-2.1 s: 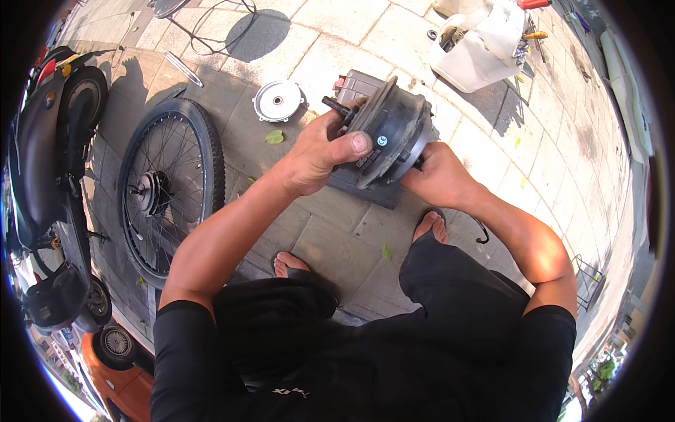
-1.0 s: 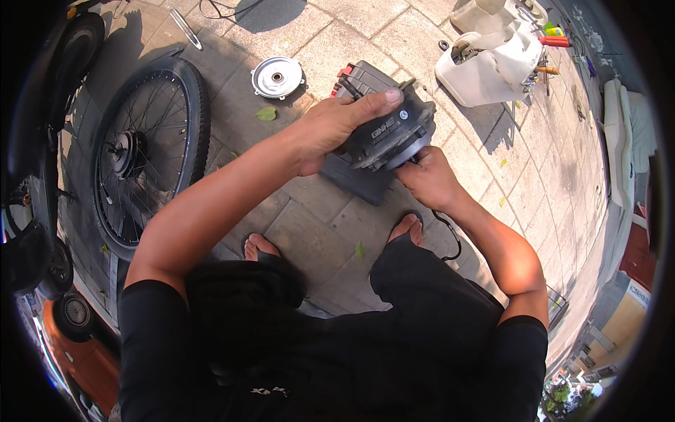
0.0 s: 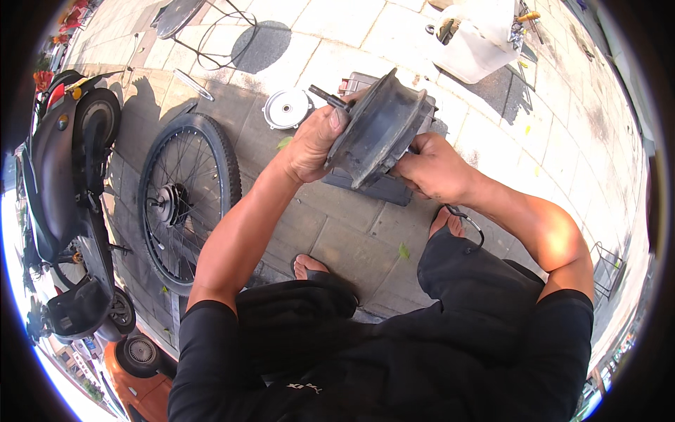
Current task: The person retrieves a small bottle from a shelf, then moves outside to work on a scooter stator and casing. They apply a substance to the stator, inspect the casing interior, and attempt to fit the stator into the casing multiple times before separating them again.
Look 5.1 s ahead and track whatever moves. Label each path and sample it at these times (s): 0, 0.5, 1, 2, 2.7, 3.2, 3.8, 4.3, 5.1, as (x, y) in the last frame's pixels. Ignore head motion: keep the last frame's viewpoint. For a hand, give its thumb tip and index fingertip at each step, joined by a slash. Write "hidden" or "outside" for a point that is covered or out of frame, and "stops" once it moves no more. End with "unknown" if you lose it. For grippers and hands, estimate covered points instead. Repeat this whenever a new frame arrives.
black hub motor with cable: (380, 129) (365, 125) (310, 196) (304, 208) (297, 197) (290, 197) (287, 193) (275, 191) (275, 190)
left hand: (334, 108)/(376, 96) (299, 101)/(353, 107) (292, 175)/(319, 171) (272, 198)/(300, 198) (304, 219)/(283, 196) (297, 212)/(272, 196) (351, 213)/(352, 191) (330, 194)/(327, 181) (326, 184)/(320, 171)
right hand: (394, 163)/(398, 178) (389, 158)/(398, 171) (335, 214)/(350, 220) (313, 221)/(326, 226) (308, 214)/(319, 219) (364, 212)/(373, 195) (377, 196)/(382, 195) (313, 97)/(322, 92) (307, 92)/(311, 87)

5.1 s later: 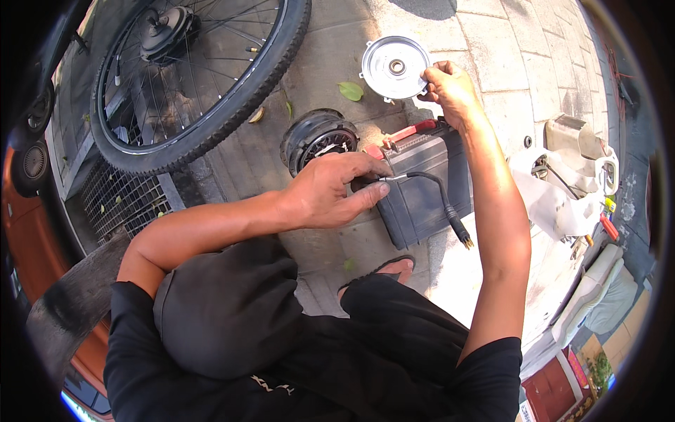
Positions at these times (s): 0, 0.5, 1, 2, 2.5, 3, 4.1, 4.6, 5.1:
black hub motor with cable: (319, 141) (316, 142) (312, 148) (315, 145) (312, 142) (309, 142) (330, 183) (332, 179) (330, 186)
round silver motor cover: (397, 68) (433, 191) (426, 208) (454, 213) stops
left hand: (382, 193)/(384, 173) (387, 175)/(380, 159) (383, 193)/(383, 181) (316, 145)/(281, 99) (314, 153)/(289, 110) (308, 146)/(294, 110) (296, 157)/(326, 155) (303, 154)/(324, 159) (298, 162)/(326, 170)
right hand: (419, 73)/(424, 72) (467, 201)/(463, 174) (486, 220)/(409, 173) (496, 226)/(445, 194) (495, 220)/(446, 191) (493, 219)/(445, 193) (493, 218)/(446, 186) stops

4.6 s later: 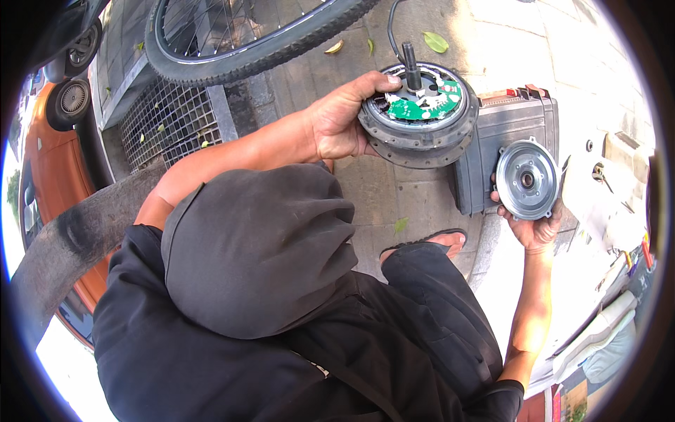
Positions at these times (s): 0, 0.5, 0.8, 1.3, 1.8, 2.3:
black hub motor with cable: (419, 113) (415, 119) (416, 125) (414, 126) (413, 129) (412, 133)
left hand: (396, 77)/(411, 93) (389, 83)/(412, 105) (389, 85)/(412, 107) (389, 88)/(411, 105) (389, 93)/(409, 105) (388, 97)/(411, 111)

